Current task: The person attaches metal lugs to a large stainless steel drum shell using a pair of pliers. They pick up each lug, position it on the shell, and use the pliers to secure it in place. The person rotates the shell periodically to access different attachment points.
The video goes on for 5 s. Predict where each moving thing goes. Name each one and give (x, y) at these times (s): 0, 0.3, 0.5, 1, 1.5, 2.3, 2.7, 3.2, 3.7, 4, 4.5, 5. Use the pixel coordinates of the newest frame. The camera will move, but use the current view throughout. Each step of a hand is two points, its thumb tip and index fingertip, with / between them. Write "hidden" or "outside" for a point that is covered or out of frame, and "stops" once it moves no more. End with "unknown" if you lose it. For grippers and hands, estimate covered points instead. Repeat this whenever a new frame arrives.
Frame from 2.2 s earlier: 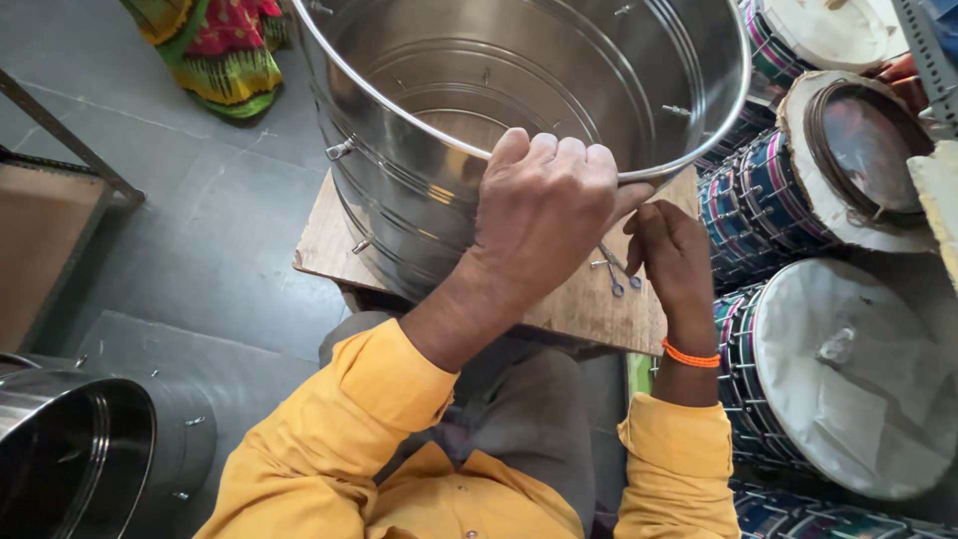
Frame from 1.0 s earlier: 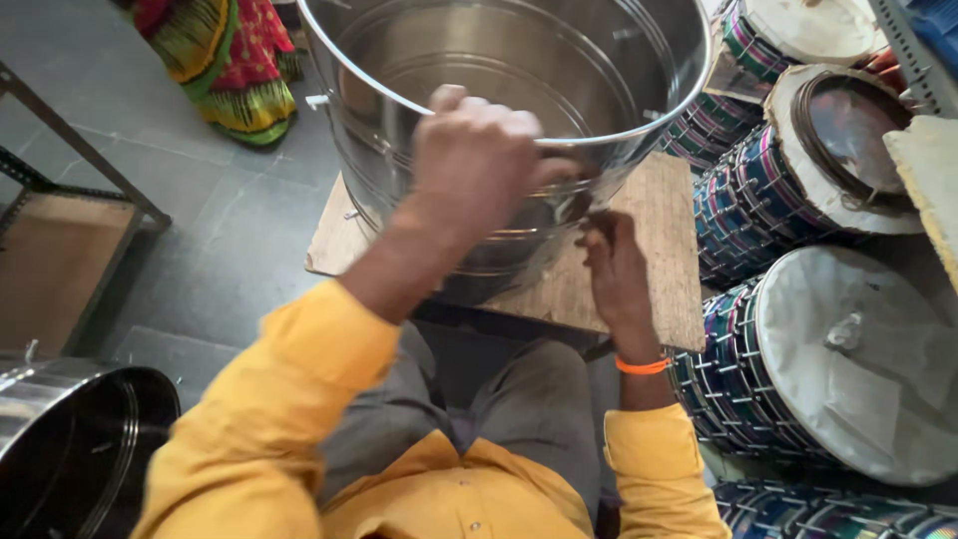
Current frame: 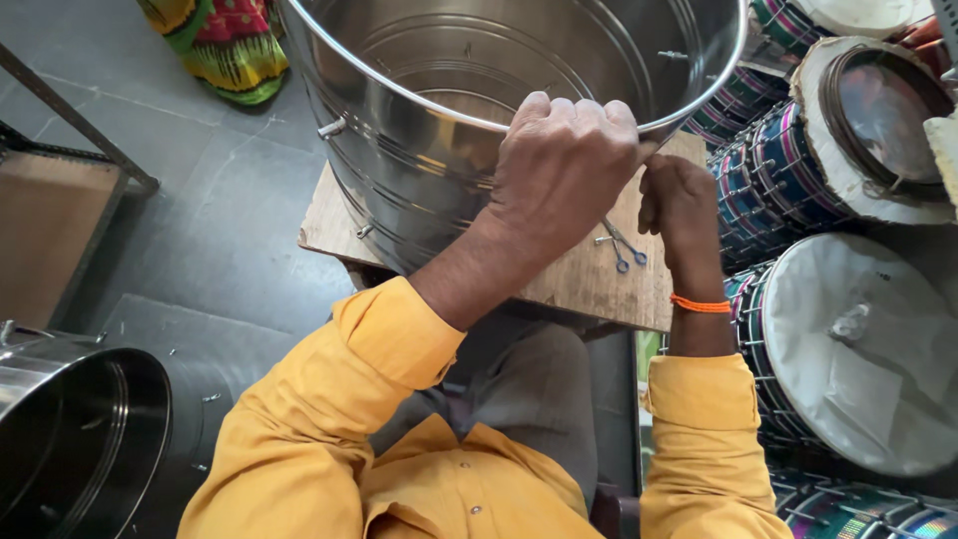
large stainless steel drum shell: (501, 87) (497, 91) (500, 112) (502, 95) (483, 55) (555, 47) (548, 40) (520, 53) (532, 71) (517, 65) (517, 73) (515, 55)
left hand: (623, 134)/(601, 146) (602, 135)/(594, 146) (593, 155)/(543, 136) (537, 162)/(457, 132) (581, 167)/(513, 150) (598, 171)/(529, 169) (595, 160)/(526, 158) (607, 165)/(539, 159) (433, 152)/(366, 101) (495, 163)/(422, 131) (586, 180)/(527, 165) (557, 179)/(490, 163)
right hand: (656, 157)/(644, 189) (659, 151)/(647, 180) (665, 147)/(640, 172) (565, 220)/(597, 213) (620, 186)/(605, 206) (627, 207)/(644, 199) (619, 194)/(635, 203) (625, 194)/(629, 204) (577, 251)/(582, 242) (581, 229)/(596, 225) (596, 222)/(615, 217) (603, 209)/(594, 223)

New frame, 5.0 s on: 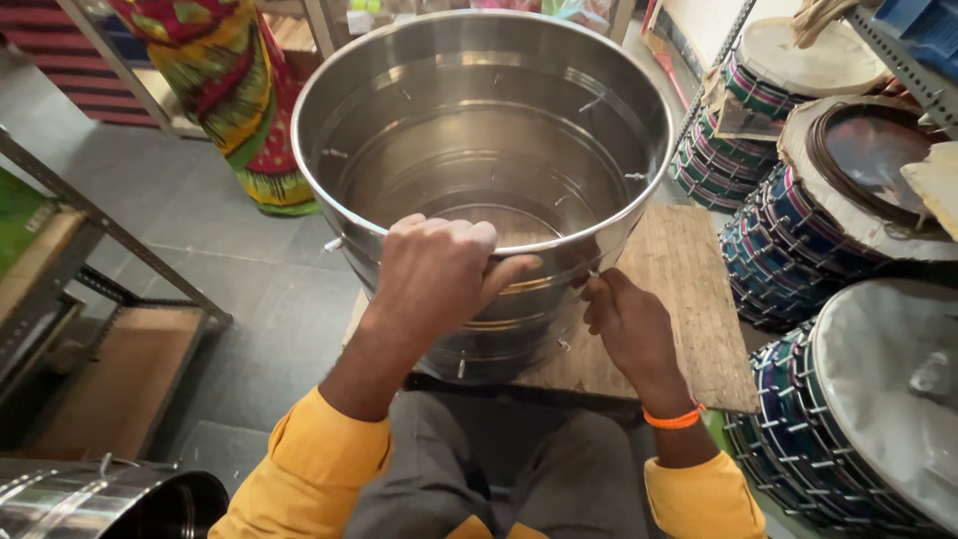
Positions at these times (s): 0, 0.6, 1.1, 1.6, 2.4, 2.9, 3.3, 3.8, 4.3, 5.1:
large stainless steel drum shell: (482, 183) (440, 201) (462, 225) (458, 221) (450, 217) (465, 192) (463, 185) (440, 190) (472, 166) (398, 229)
left hand: (534, 268)/(479, 264) (587, 249)/(536, 253) (453, 252)/(390, 247) (557, 252)/(489, 258) (544, 258)/(495, 254) (438, 301)/(439, 321) (418, 302)/(447, 318) (376, 342)/(393, 377) (393, 320)/(380, 373) (398, 437)/(407, 447)
right hand: (594, 281)/(592, 294) (619, 239)/(601, 260) (560, 307)/(562, 307) (575, 288)/(593, 287) (565, 305)/(561, 314) (539, 341)/(541, 342) (593, 288)/(592, 285) (524, 226)/(532, 216) (569, 207)/(583, 212) (523, 247)/(528, 182)

